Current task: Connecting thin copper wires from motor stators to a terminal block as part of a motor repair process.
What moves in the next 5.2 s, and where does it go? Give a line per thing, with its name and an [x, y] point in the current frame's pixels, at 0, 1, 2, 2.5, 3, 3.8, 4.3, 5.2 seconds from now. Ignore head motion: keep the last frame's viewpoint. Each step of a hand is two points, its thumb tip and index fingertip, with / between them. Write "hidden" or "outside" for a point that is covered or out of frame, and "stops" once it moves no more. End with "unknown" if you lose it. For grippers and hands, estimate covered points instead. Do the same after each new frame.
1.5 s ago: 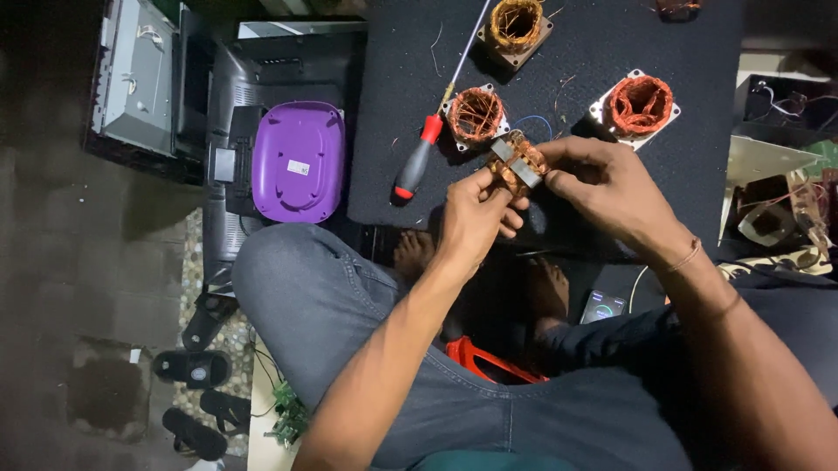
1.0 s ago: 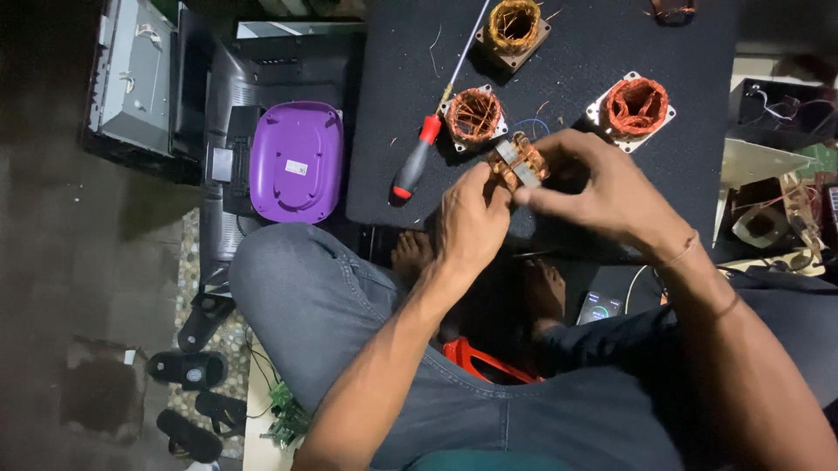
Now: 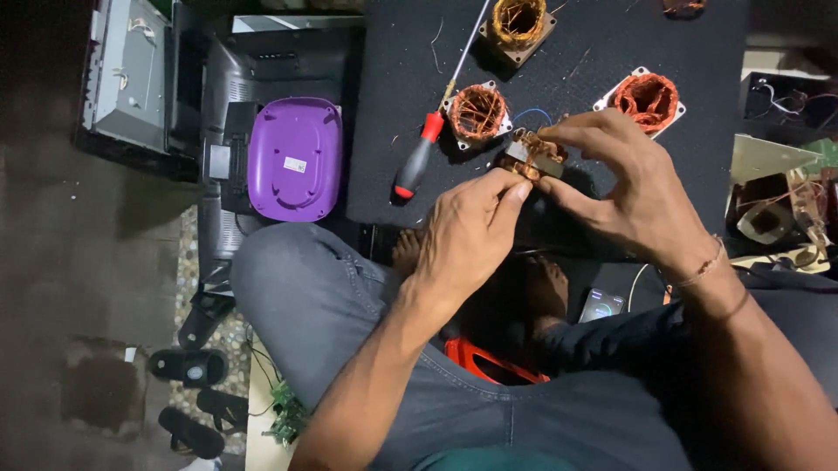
left hand: [520, 187]/[524, 190] [520, 171]/[518, 181] [508, 182]/[510, 186] [513, 186]/[513, 188] [521, 190]/[519, 190] [520, 190]/[520, 192] [539, 192]/[539, 207] [500, 164]/[504, 196]
right hand: [541, 184]/[542, 135] [521, 168]/[526, 152] [523, 168]/[519, 159] [522, 168]/[525, 165] [526, 168]/[529, 163] [523, 171]/[525, 167] [524, 178]/[538, 164] [522, 175]/[524, 162]

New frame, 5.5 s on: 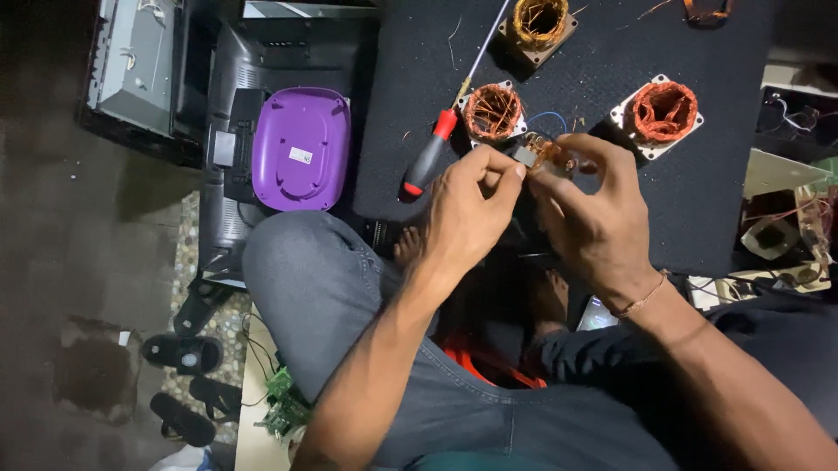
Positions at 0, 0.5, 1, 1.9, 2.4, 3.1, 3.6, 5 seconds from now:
small motor stator with grey core and copper coils: [541, 157] [545, 159] [552, 153] [544, 162] [541, 161] [560, 168] stops
left hand: [516, 173]/[514, 187] [521, 166]/[522, 174] [541, 191]/[535, 192] [547, 198]/[535, 200] [546, 203]/[536, 208] [553, 175]/[551, 162] [535, 174]/[531, 176] [550, 184]/[548, 162]
right hand: [537, 181]/[536, 170] [550, 182]/[545, 186] [563, 163]/[570, 161] [559, 186]/[559, 162] [540, 168]/[550, 160] [531, 216]/[542, 219] [567, 188]/[574, 182] [536, 207]/[581, 212]

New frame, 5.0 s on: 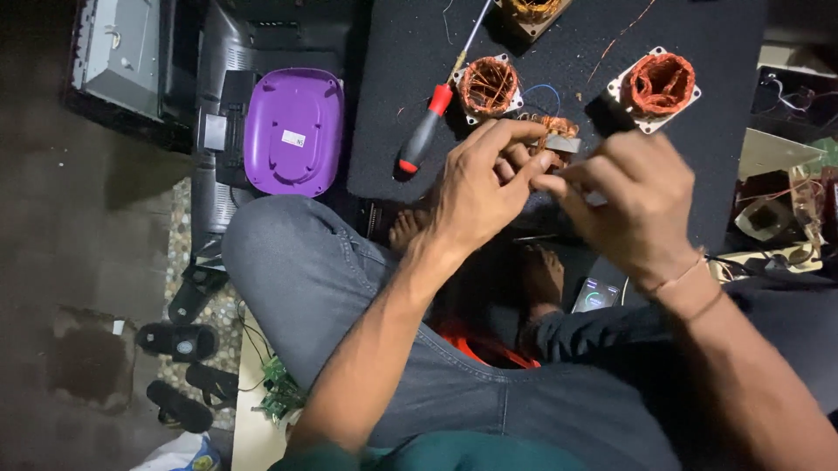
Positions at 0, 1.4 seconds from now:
left hand: [546, 158]/[544, 135] [554, 159]/[582, 132]
right hand: [532, 181]/[577, 186] [558, 169]/[563, 168]

